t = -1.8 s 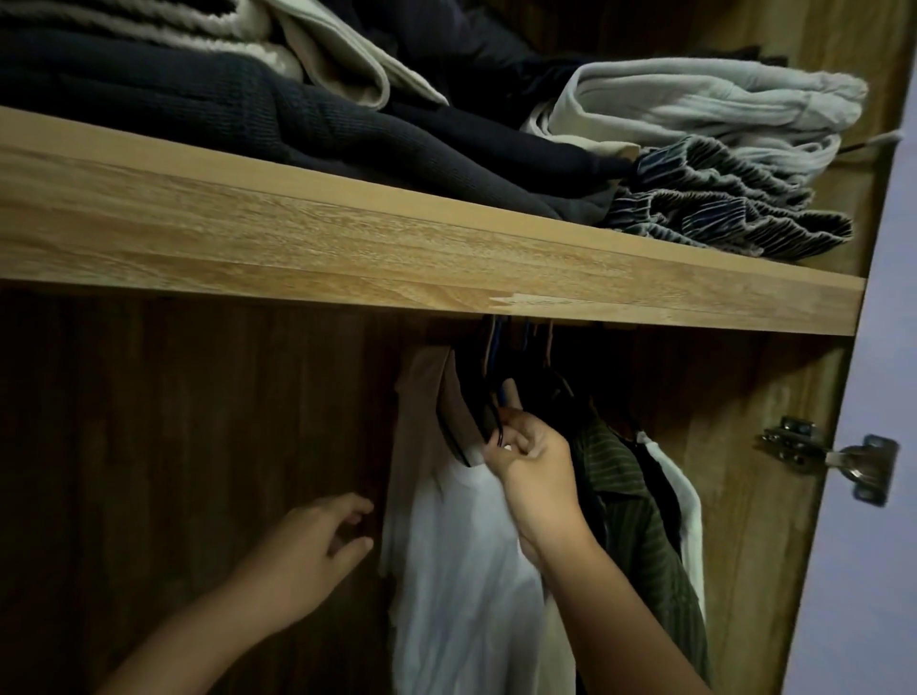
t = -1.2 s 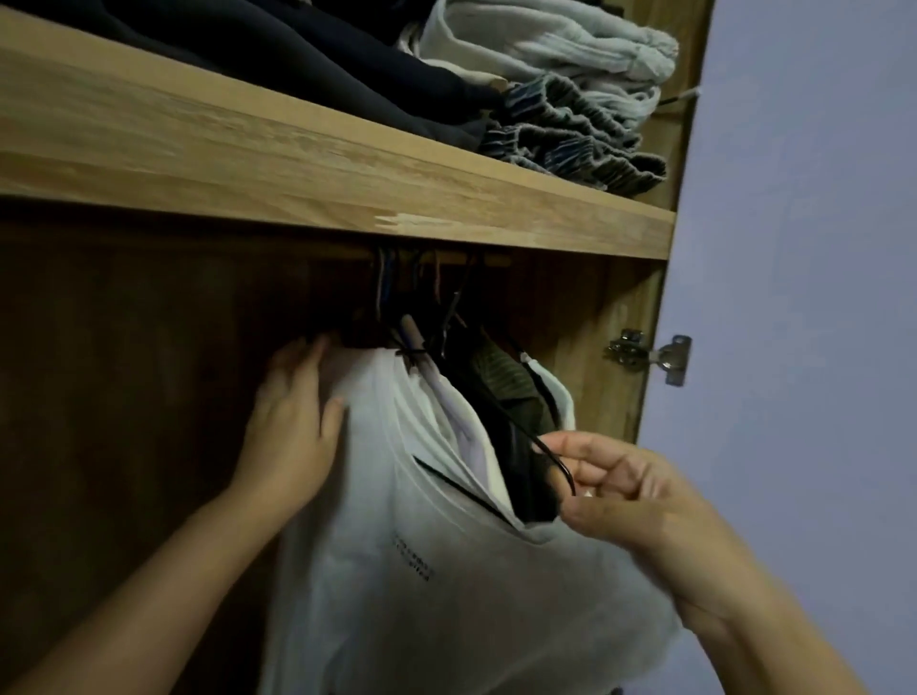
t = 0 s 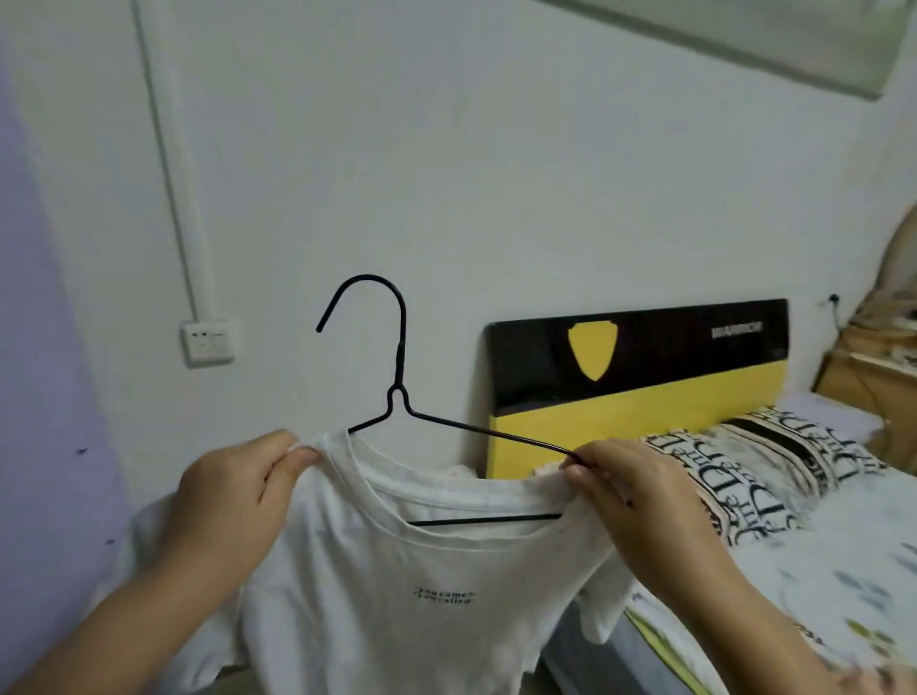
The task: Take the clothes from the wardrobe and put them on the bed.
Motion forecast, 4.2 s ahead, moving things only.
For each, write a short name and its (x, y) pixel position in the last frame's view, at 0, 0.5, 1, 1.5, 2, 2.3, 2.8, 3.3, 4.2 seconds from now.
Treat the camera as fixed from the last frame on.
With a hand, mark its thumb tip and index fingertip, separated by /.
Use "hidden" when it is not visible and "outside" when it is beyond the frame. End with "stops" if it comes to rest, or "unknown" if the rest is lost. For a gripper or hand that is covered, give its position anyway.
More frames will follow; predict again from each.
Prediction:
white T-shirt on black hanger: (415, 602) (708, 669) outside outside outside outside outside outside outside
left hand: (314, 449)/(278, 467) (650, 487)/(621, 500) outside outside outside outside outside outside outside
right hand: (567, 467)/(565, 480) outside outside outside outside outside outside outside outside

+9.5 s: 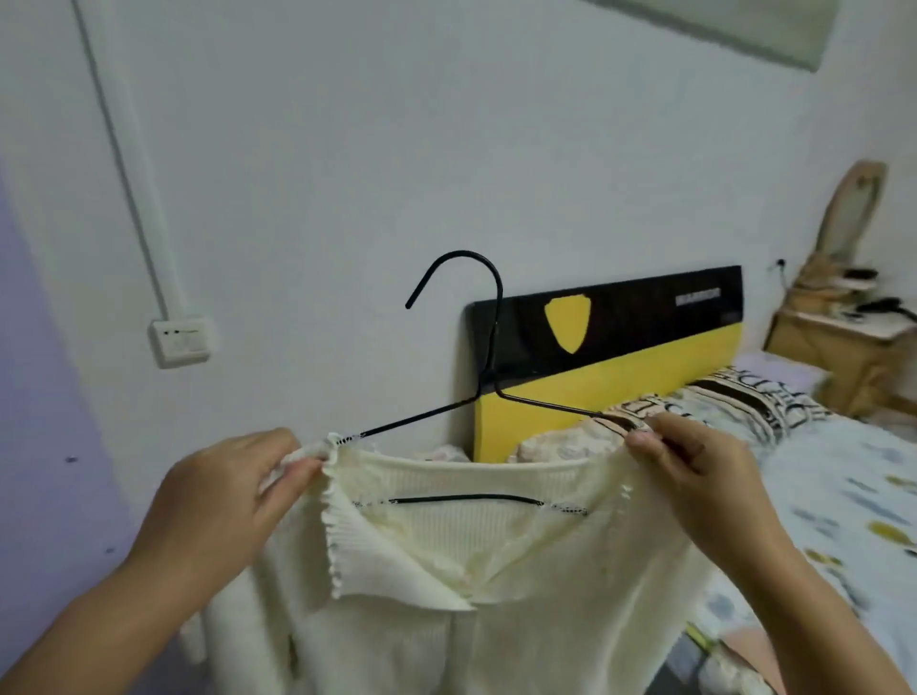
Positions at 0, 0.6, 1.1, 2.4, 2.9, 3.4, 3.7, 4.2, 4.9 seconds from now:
cream frilled-collar blouse on black hanger: (466, 609) outside outside outside outside outside outside outside hidden
left hand: (319, 452)/(283, 481) (738, 504)/(695, 510) outside outside outside outside outside (857, 462)/(831, 448) (519, 455)/(484, 421)
right hand: (619, 435)/(644, 471) outside unknown

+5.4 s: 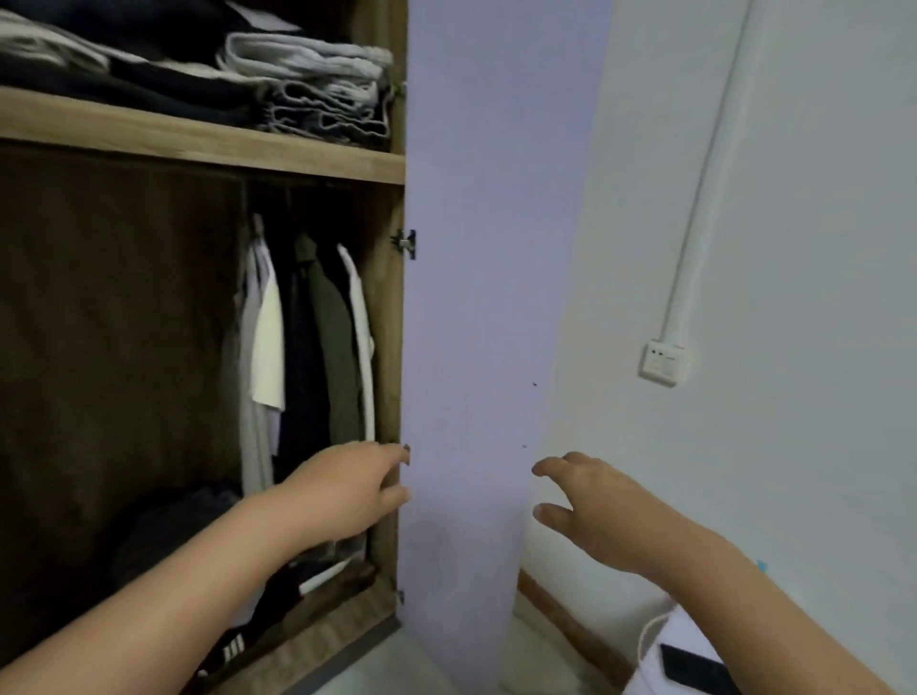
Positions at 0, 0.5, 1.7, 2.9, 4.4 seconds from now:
grey-beige blazer on white hanger: (252, 416) (252, 416) (208, 312) (221, 308) outside
left hand: (419, 482)/(419, 440) (250, 375)/(250, 353) (165, 280)/(163, 268) (202, 240)/(215, 230) (784, 553)/(771, 559)
right hand: (526, 493)/(522, 449) (304, 371)/(311, 335) (208, 264)/(222, 237) (248, 281)/(240, 271) outside

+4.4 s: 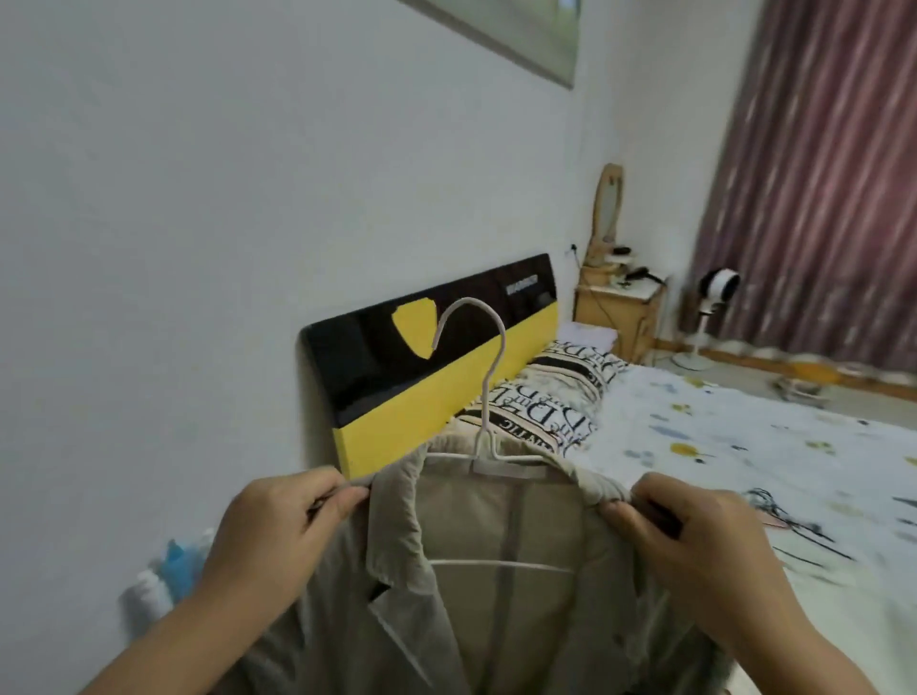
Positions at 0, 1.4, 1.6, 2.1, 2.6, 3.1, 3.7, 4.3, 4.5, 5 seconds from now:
grey-beige blazer on white hanger: (480, 602) (914, 548) (872, 528) (801, 574) (789, 588) (765, 586) (765, 586) hidden hidden hidden
left hand: (362, 493)/(333, 510) (830, 461)/(813, 474) (793, 455)/(788, 461) (752, 498)/(747, 506) (757, 528)/(744, 524) (767, 441)/(759, 438) (723, 397)/(703, 375) (502, 475)/(462, 432) (299, 609)/(248, 537) unknown
right hand: (592, 510)/(657, 544) outside outside (860, 555)/(872, 543) (839, 559)/(850, 571) (835, 469)/(837, 473) (776, 401)/(753, 384) (553, 448)/(515, 410) (388, 529)/(340, 472) unknown

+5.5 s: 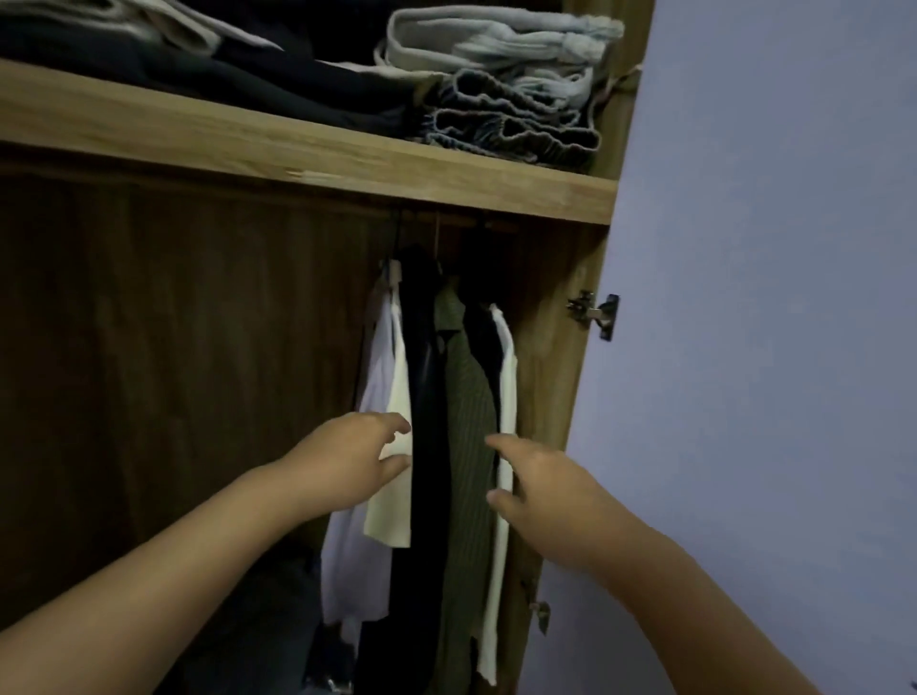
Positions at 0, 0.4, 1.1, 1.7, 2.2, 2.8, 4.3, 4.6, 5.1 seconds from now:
lavender T-shirt on blue hanger: (358, 523) (358, 523) (255, 353) (266, 340) (304, 462) outside hidden hidden hidden
left hand: (416, 450)/(417, 414) (345, 370)/(353, 346) (264, 341)/(274, 316) (271, 314)/(281, 298) (334, 325)/(348, 305) (592, 652)/(549, 667) unknown
right hand: (480, 477)/(477, 417) (381, 342)/(381, 295) (318, 332)/(339, 296) (338, 352)/(318, 286) (436, 519)/(403, 417) unknown

